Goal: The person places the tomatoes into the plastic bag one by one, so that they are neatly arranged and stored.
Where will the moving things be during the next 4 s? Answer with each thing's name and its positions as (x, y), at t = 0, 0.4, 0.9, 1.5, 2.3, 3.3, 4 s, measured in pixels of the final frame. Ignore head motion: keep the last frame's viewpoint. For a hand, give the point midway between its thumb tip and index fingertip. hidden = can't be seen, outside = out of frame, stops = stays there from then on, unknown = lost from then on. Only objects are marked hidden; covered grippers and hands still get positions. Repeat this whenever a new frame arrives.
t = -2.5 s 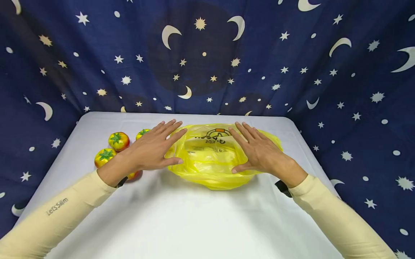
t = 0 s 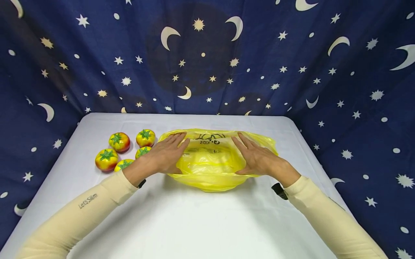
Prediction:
right hand: (241, 155) (241, 156) (240, 164) (238, 163) (234, 160) (234, 161) unknown

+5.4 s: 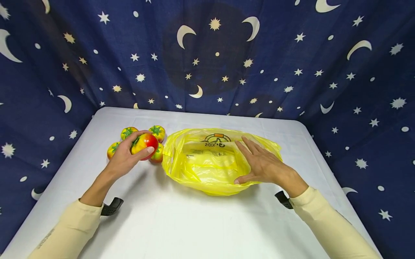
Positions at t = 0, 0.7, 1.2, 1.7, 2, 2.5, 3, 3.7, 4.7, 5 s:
red-yellow tomato: (145, 146) (181, 141) (206, 150) (210, 159) (209, 164) (205, 170) stops
left hand: (158, 141) (195, 138) (221, 150) (224, 161) (223, 166) (216, 173) (215, 175) (220, 160) (141, 122) (120, 132)

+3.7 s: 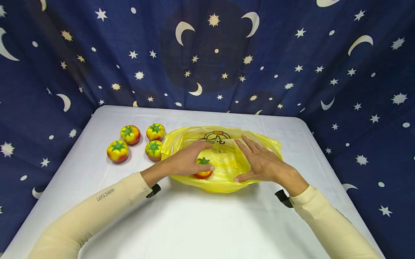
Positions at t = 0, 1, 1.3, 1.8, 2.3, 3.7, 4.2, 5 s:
red-yellow tomato: (118, 151) (118, 151) (118, 151) (118, 151) (119, 152) (125, 140) (145, 128) (207, 141)
left hand: (220, 157) (140, 121) (119, 130) (126, 141) (130, 144) (137, 131) (159, 121) (222, 139)

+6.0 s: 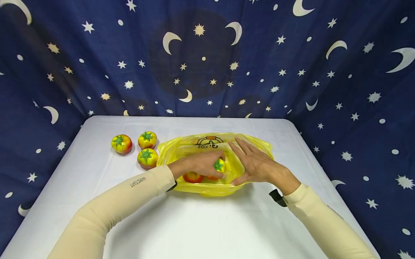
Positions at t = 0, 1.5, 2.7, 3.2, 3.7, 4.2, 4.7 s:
red-yellow tomato: (217, 168) (211, 177) stops
red-yellow tomato: (121, 144) (121, 144) (121, 144) (120, 144) (120, 144) (131, 119) (206, 149)
left hand: (231, 169) (219, 148) (126, 129) (130, 137) (130, 137) (143, 112) (221, 148)

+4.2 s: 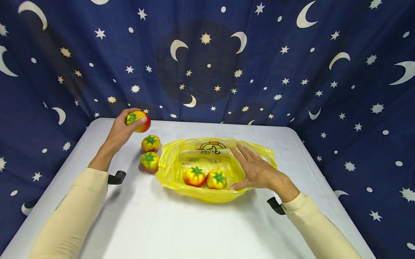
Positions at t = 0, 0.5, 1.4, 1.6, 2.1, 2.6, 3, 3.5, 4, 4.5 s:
red-yellow tomato: (139, 122) (211, 153) (237, 169) (237, 171) (236, 176) stops
left hand: (149, 116) (225, 153) (252, 171) (252, 170) (248, 176) (246, 172) (233, 164) (162, 119) (160, 134) (162, 139)

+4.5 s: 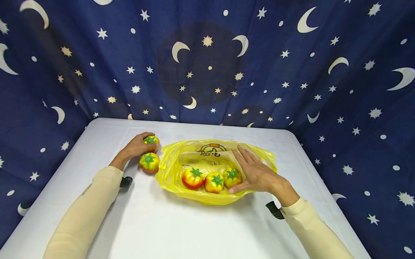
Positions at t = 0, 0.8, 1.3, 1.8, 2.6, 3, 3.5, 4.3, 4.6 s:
red-yellow tomato: (151, 144) (159, 125) (203, 133) (224, 149) (227, 159) (226, 156) (225, 157) (223, 162) (223, 161)
left hand: (162, 140) (171, 119) (217, 129) (239, 146) (242, 156) (239, 153) (238, 153) (235, 158) (235, 159)

